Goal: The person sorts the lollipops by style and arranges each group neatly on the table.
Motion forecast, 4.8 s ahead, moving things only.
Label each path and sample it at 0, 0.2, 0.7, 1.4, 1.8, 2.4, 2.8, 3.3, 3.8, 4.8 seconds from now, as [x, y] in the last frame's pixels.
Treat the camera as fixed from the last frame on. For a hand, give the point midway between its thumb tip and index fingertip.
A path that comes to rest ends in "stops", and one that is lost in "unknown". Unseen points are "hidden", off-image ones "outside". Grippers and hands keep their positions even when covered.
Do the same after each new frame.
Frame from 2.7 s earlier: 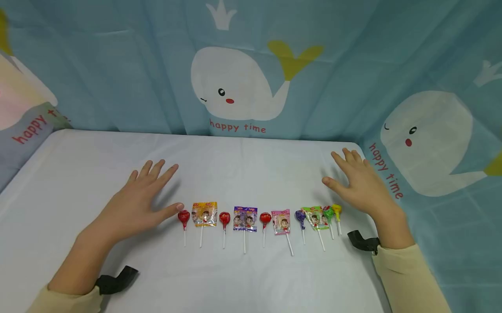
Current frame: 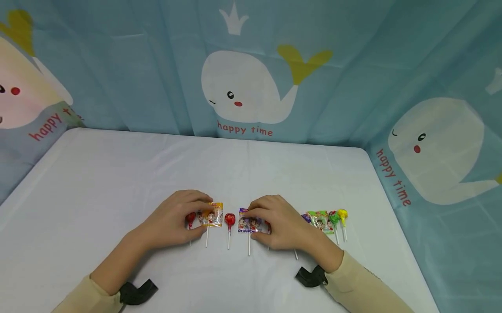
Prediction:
flat lollipop in orange wrapper: [210, 215] [210, 214] [211, 210] [208, 178] [211, 176] stops
left hand: [203, 221] [203, 221] [205, 215] [201, 183] [205, 181] [204, 184] [205, 193] stops

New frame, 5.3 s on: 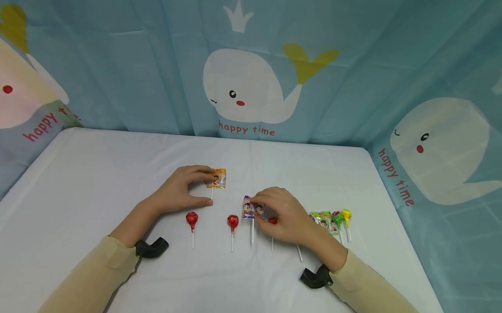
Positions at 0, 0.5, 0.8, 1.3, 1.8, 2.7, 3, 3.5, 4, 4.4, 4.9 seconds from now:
flat lollipop in purple wrapper: [253, 209] [256, 198] [252, 193] [244, 191] [235, 184] [223, 169] [224, 169] [224, 173] [225, 176] stops
right hand: [248, 212] [250, 201] [246, 196] [237, 193] [228, 187] [216, 170] [217, 170] [217, 174] [219, 176] stops

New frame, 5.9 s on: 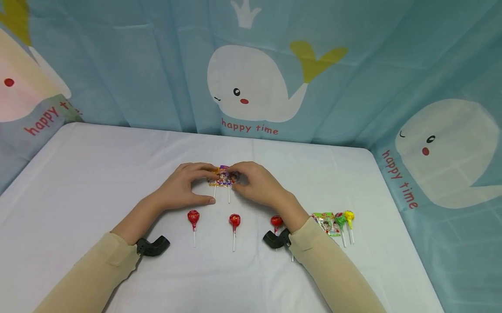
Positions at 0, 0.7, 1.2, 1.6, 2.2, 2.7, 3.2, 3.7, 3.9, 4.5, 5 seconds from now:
right hand: [224, 179] [222, 182] [226, 185] [232, 188] [244, 196] [258, 203] [270, 209] [277, 215] [280, 218] [286, 225] [288, 229]

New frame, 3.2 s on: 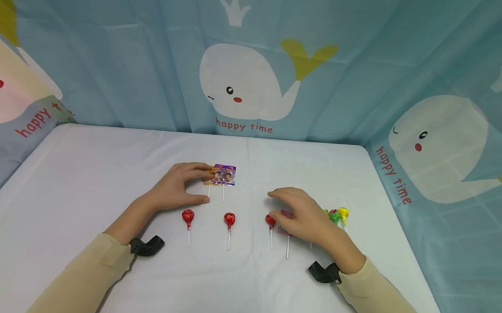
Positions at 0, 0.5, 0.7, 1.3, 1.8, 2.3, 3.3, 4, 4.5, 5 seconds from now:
right hand: [265, 207] [271, 213] [274, 216] [280, 223] stops

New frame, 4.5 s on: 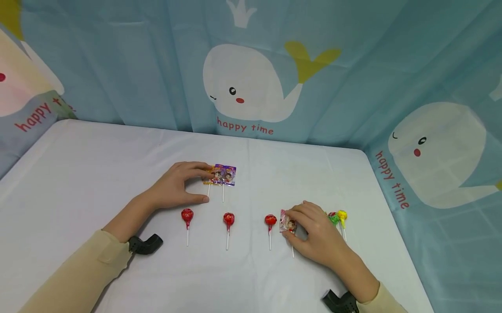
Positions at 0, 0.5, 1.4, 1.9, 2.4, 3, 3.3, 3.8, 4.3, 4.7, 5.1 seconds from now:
flat lollipop in pink wrapper: [289, 223] [289, 221] [290, 221] [290, 222] [289, 222] [288, 217] [290, 212] [290, 201] [287, 188] [278, 180] [266, 176]
right hand: [280, 226] [282, 224] [283, 223] [283, 224] [283, 224] [283, 220] [283, 216] [285, 205] [280, 191] [270, 182] [259, 177]

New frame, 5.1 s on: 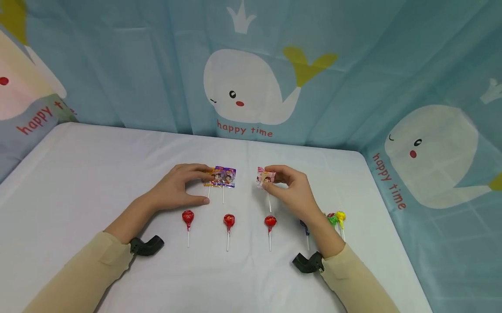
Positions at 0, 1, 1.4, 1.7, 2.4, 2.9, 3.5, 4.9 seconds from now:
flat lollipop in pink wrapper: [266, 177] [247, 172] [241, 170] [239, 172] [237, 176] stops
right hand: [259, 178] [239, 169] [232, 167] [230, 169] [228, 172] [229, 172] [230, 174] [232, 170]

